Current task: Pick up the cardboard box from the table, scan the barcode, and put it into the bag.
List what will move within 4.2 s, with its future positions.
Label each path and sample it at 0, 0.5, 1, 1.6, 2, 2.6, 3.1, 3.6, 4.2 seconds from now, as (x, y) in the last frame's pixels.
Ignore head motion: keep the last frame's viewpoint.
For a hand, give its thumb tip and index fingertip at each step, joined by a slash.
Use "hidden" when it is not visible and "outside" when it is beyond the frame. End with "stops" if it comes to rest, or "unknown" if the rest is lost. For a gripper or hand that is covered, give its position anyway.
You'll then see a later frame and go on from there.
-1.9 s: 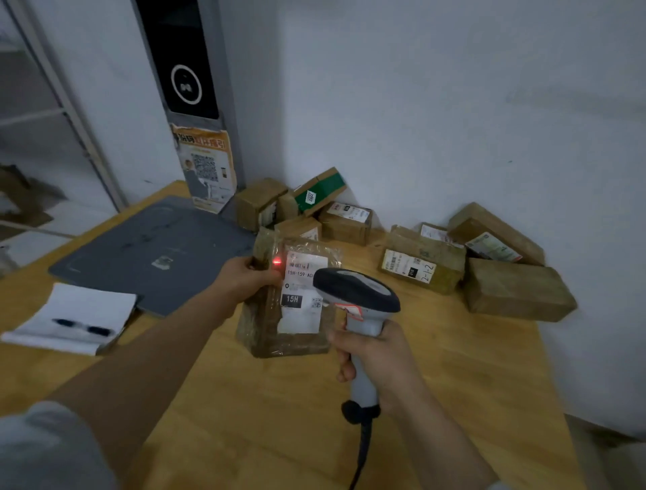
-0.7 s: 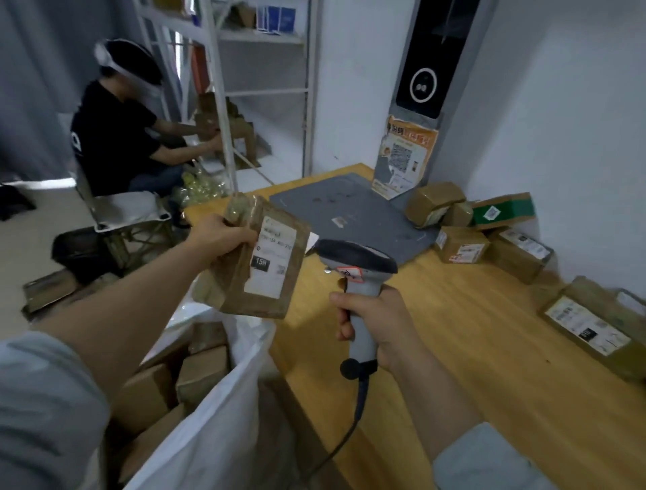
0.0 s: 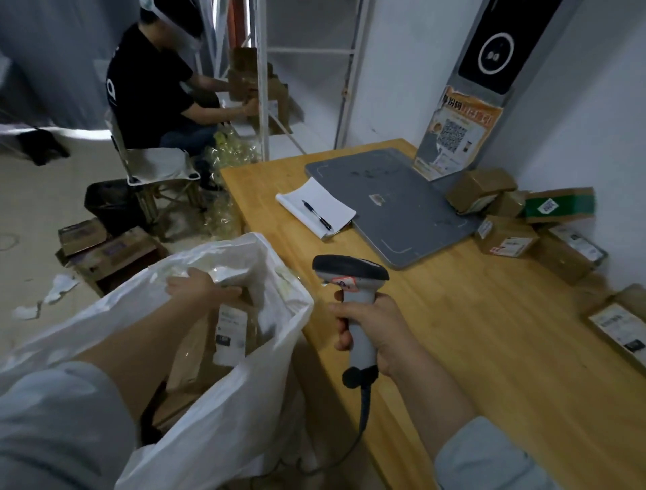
handheld barcode scanner: (356, 296) (545, 293) (614, 241) (568, 233) (578, 249) outside (621, 414) (560, 377) (495, 325)
taped cardboard box with 15N label: (216, 341) hidden hidden hidden hidden hidden (230, 335) stops
brown taped cardboard box marked 4-1-3: (480, 190) (480, 190) (480, 190) (479, 191) (485, 196) (512, 255) (445, 288) (411, 276) (373, 260)
left hand: (236, 291)/(198, 285) (418, 253)/(404, 231) (493, 222)/(478, 210) (484, 197)/(459, 170) (479, 206)/(459, 205) (533, 224)/(504, 221) (517, 247)/(477, 237) (480, 232)/(450, 222) (424, 210)/(395, 203)
right hand: (326, 309)/(334, 308) (503, 283)/(513, 287) (583, 232)/(593, 236) (543, 224)/(546, 225) (545, 242)/(549, 243) (639, 380)/outside (585, 427)/(611, 435) (523, 387)/(542, 390) (456, 338)/(470, 320)

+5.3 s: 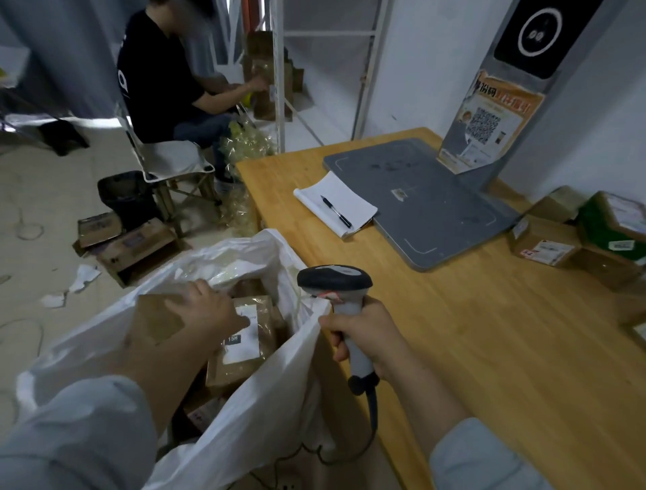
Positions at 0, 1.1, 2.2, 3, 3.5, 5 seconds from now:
handheld barcode scanner: (344, 303) outside (600, 333) (523, 321) (482, 307) (599, 295)
small cardboard box with red-edged sticker: (543, 241) (548, 239) (507, 258) (437, 239) (391, 231) hidden
left hand: (248, 318)/(219, 293) (554, 251)/(542, 224) (511, 244)/(501, 229) (435, 225)/(423, 215) (392, 212)/(373, 199) (500, 251)/(498, 221)
right hand: (320, 319)/(327, 315) (641, 274)/outside (560, 336)/(579, 349) (483, 331)/(494, 339) (445, 319)/(454, 316) (551, 287)/(565, 290)

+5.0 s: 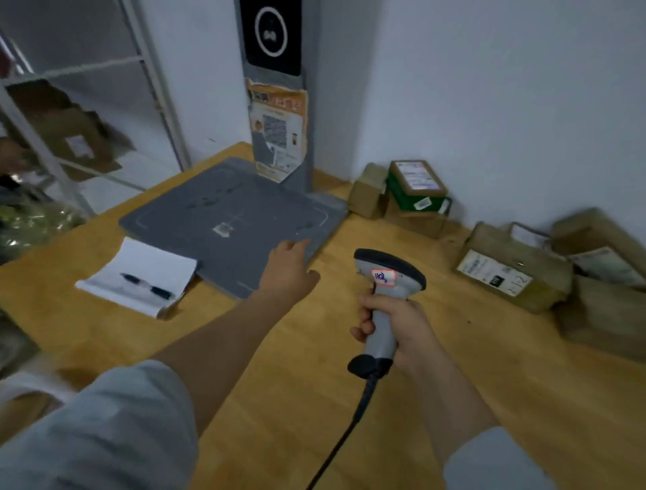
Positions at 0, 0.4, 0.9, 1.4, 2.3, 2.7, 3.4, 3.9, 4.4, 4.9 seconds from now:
handheld barcode scanner: (388, 295) (479, 245) (476, 260) (408, 311) (228, 409) (172, 438) (78, 488) (288, 382) (513, 268) (458, 241)
green and brown cardboard box: (416, 186) (416, 186) (420, 188) (342, 242) (139, 343) (86, 373) outside hidden hidden hidden
small narrow cardboard box: (368, 190) (368, 190) (368, 190) (368, 190) (368, 190) (368, 190) (368, 190) (368, 190) (368, 190) (382, 186)
left hand: (311, 270)/(301, 237) (415, 194)/(400, 205) (424, 184)/(405, 196) (363, 198)/(344, 204) (170, 269)/(141, 271) (116, 285)/(74, 298) outside (185, 335)/(172, 332) (405, 263)/(389, 238) (394, 203)/(362, 172)
right hand: (349, 304)/(359, 304) (450, 241)/(458, 240) (452, 256)/(455, 253) (391, 329)/(395, 324) (208, 443)/(219, 431) (149, 475)/(153, 462) outside (241, 398)/(253, 403) (476, 264)/(483, 267) (434, 239)/(445, 242)

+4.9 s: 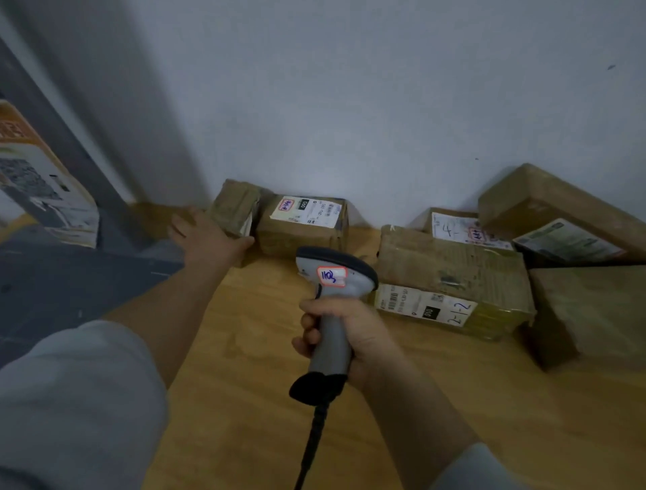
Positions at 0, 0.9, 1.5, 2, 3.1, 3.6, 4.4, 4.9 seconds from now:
handheld barcode scanner: (334, 301) outside hidden hidden hidden hidden hidden hidden
small narrow cardboard box: (236, 212) (160, 312) outside outside hidden hidden hidden hidden
left hand: (251, 239)/(184, 206) (118, 386)/(124, 367) outside unknown
right hand: (295, 308)/(308, 316) outside unknown

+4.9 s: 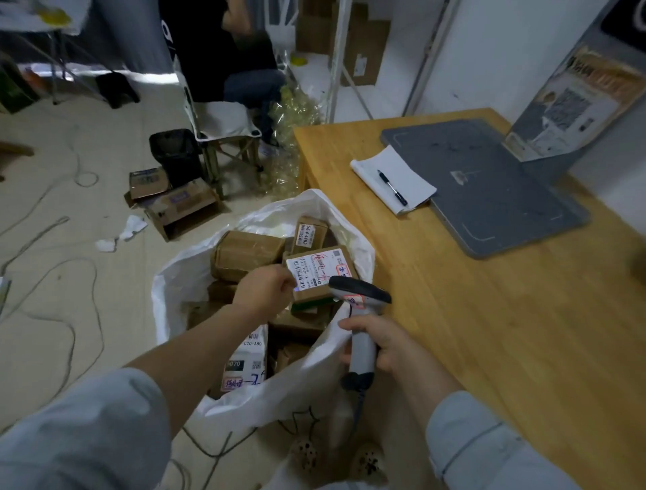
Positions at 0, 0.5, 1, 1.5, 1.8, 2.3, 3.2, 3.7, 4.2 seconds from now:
handheld barcode scanner: (360, 317) (541, 356) outside outside outside outside outside outside outside
left hand: (287, 283)/(291, 285) (459, 291)/(464, 277) outside outside outside outside outside outside outside/(602, 294)
right hand: (332, 330)/(343, 323) (508, 334)/(497, 348) outside outside outside outside outside outside outside

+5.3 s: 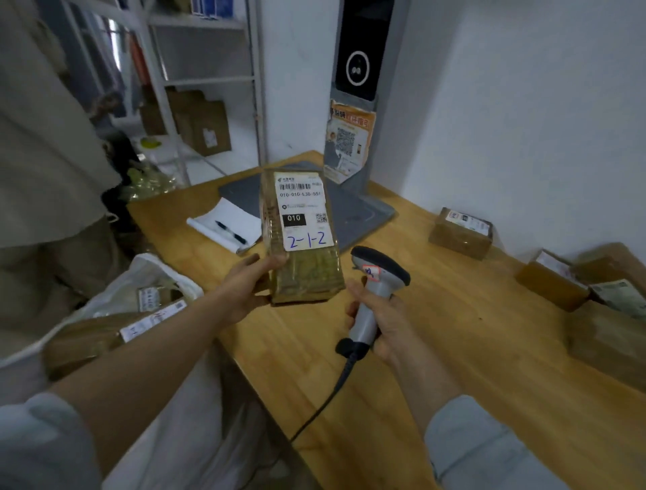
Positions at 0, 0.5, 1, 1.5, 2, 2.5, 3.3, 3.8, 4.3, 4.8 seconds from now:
handheld barcode scanner: (376, 289) (245, 287) (105, 313) (0, 392) (94, 384) (187, 391) (210, 371) (321, 328) (589, 273) (536, 265)
long cardboard box marked 2-1-2: (301, 236) (144, 260) (18, 385) outside (49, 458) (91, 438) (91, 438) hidden hidden hidden
large white woven bag: (146, 374) (146, 374) (110, 411) (107, 408) (111, 410) (119, 407) (115, 408) (115, 408) hidden hidden
left hand: (291, 260)/(279, 256) (144, 283)/(161, 294) outside outside outside (13, 439)/outside (159, 388)/(154, 398) (266, 309)/(271, 293) (474, 264)/(472, 247) (472, 252)/(476, 238)
right hand: (343, 285)/(357, 286) (210, 292)/(220, 291) (78, 364)/(105, 332) (39, 418)/(23, 389) (121, 391)/(104, 374) (153, 423)/(187, 402) (181, 400)/(190, 389) (294, 321)/(292, 339) (566, 255)/(554, 261) (519, 254)/(516, 261)

